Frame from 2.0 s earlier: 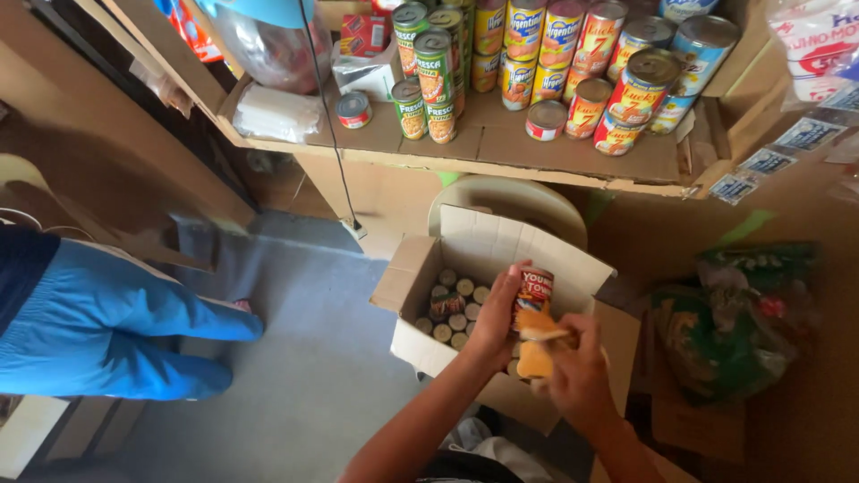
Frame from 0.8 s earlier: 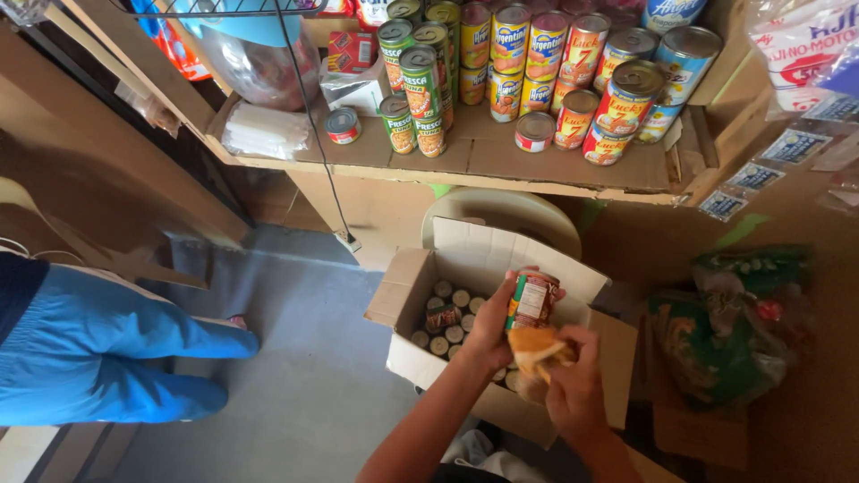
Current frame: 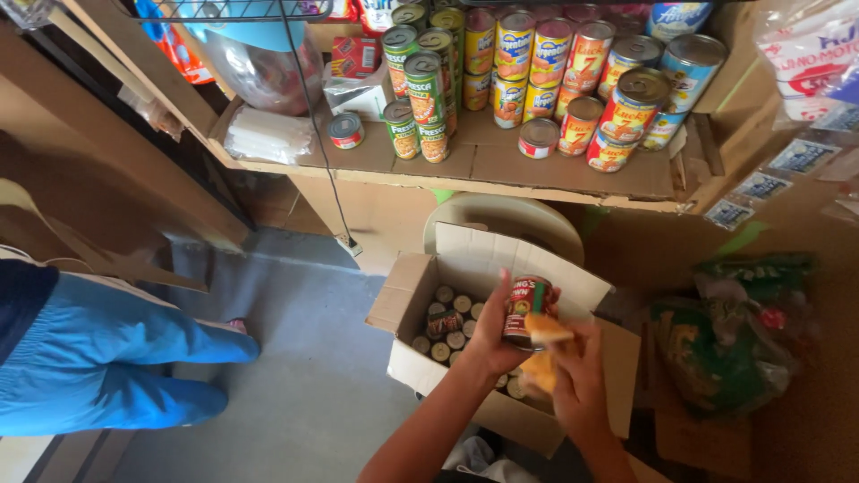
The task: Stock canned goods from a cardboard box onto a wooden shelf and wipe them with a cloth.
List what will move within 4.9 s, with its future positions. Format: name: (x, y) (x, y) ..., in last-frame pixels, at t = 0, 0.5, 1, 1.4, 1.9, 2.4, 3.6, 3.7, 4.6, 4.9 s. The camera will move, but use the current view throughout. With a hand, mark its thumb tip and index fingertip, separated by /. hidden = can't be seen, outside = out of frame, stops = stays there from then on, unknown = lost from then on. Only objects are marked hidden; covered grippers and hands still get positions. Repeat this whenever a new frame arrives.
orange cloth: (545, 352) (558, 363) (615, 365) (543, 355) (585, 340) (559, 329) (480, 158) (471, 148) outside (484, 2)
red Young's Town sardine can: (528, 309) (534, 319) (529, 309) (544, 304) (550, 306) (557, 284) outside outside outside outside
left hand: (506, 274)/(547, 283) (520, 280)/(542, 291) (549, 326)/(539, 284) (558, 327)/(556, 292) (565, 321)/(561, 287) (567, 302)/(563, 267) outside outside outside outside
right hand: (561, 358)/(548, 344) (576, 371)/(558, 330) (641, 343)/(633, 325) (568, 357)/(553, 336) (586, 363)/(589, 308) (585, 321)/(567, 285) outside outside outside outside

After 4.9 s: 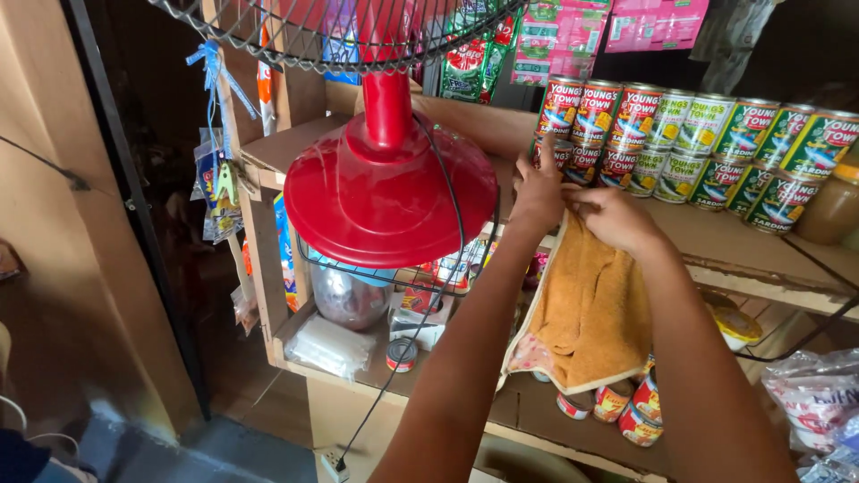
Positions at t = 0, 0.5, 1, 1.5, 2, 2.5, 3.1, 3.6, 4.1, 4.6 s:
orange cloth: (588, 306) (627, 397) outside outside outside outside outside outside outside outside
left hand: (558, 198)/(547, 132) (571, 376)/(591, 351) outside outside outside outside outside outside outside outside
right hand: (577, 210)/(557, 195) (694, 385)/(694, 369) outside outside outside outside outside outside outside outside

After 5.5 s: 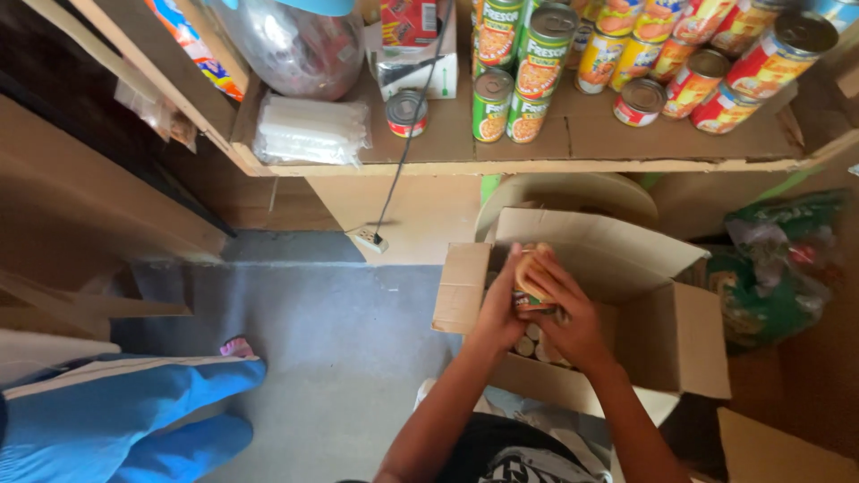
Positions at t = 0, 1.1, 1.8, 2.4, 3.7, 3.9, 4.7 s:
orange cloth: (533, 275) (544, 288) (524, 301) (521, 331) outside outside outside
red Young's Town sardine can: (532, 286) (504, 268) (506, 267) (507, 286) hidden hidden outside
left hand: (506, 251)/(538, 251) (483, 247)/(513, 245) (485, 248)/(521, 248) (485, 269)/(509, 274) outside outside outside
right hand: (524, 311)/(532, 269) (575, 265)/(568, 254) (514, 301)/(521, 267) (518, 290)/(502, 277) unknown

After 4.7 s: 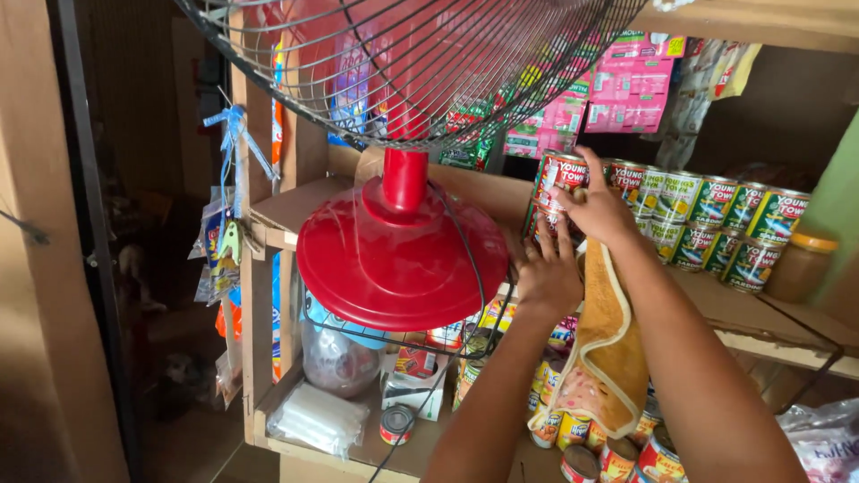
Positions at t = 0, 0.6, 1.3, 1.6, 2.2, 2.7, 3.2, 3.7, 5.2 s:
orange cloth: (601, 342) outside outside outside outside outside outside outside outside
left hand: (573, 266)/(555, 216) outside/(623, 482) outside outside outside outside outside outside outside
right hand: (554, 193)/(583, 150) outside outside outside outside outside outside outside outside

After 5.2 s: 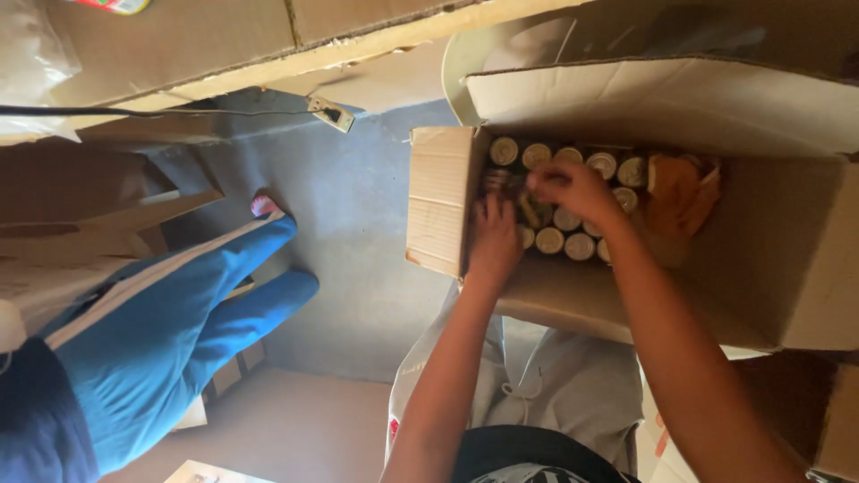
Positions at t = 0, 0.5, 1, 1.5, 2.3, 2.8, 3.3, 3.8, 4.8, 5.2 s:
red Young's Town sardine can: (498, 185) (484, 202) stops
green Young's Town sardine can: (534, 204) (542, 193) (542, 193) (542, 193) (542, 193) (542, 193) (542, 193) (542, 193) (558, 178) (564, 182)
small sardine can with gold lid: (634, 172) (621, 174) (621, 170) (517, 215) (499, 221) stops
green Young's Town sardine can: (624, 200) (624, 200) (624, 200) (624, 200) (628, 202) (532, 244) (513, 231) (514, 228) (514, 209) (511, 212)
red sardine can with gold lid: hidden (601, 254) (601, 254) (601, 254) (601, 254) (595, 256) (590, 257) (601, 230) (547, 221) (548, 224)
left hand: (515, 229)/(501, 193) (511, 248)/(519, 223) (505, 256)/(500, 238) (514, 259)/(514, 260) (523, 264)/(520, 251) (515, 267)/(516, 249) (507, 251)/(528, 228) (511, 249)/(521, 226) (528, 254)/(493, 220) (523, 246)/(486, 203)
right hand: (532, 183)/(532, 180) (622, 207)/(623, 165) (627, 192)/(637, 152) (529, 215)/(514, 192) (633, 215)/(649, 180) (538, 252)/(529, 240) (566, 252)/(591, 207) (611, 265)/(613, 203) (533, 241)/(562, 176) (536, 241)/(573, 178)

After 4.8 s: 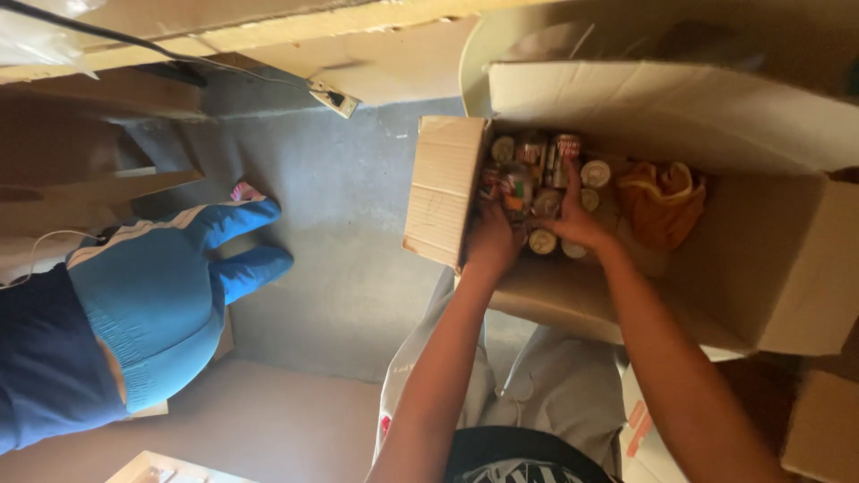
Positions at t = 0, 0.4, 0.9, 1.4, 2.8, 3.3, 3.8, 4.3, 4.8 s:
orange cloth: (660, 201) (660, 201) (668, 195) (685, 214) hidden hidden hidden hidden hidden
green Young's Town sardine can: (562, 160) (569, 164) (583, 161) (583, 161) hidden hidden hidden hidden hidden
green Young's Town sardine can: (515, 189) (514, 191) (526, 186) (516, 185) (442, 342) (507, 286) (616, 326) (717, 363) (794, 427)
left hand: (525, 237)/(492, 201) (521, 228)/(487, 181) (515, 228)/(492, 176) (509, 230)/(506, 203) (507, 327)/(485, 259) (502, 230)/(528, 184) (644, 284)/(667, 246) (650, 271)/(708, 276) (764, 369)/(777, 327)
right hand: (531, 224)/(565, 159) (535, 224)/(577, 162) (643, 196)/(653, 182) (632, 232)/(653, 212) (531, 330)/(528, 298) (772, 352)/(654, 268) (688, 284)/(688, 251) (841, 374)/outside outside

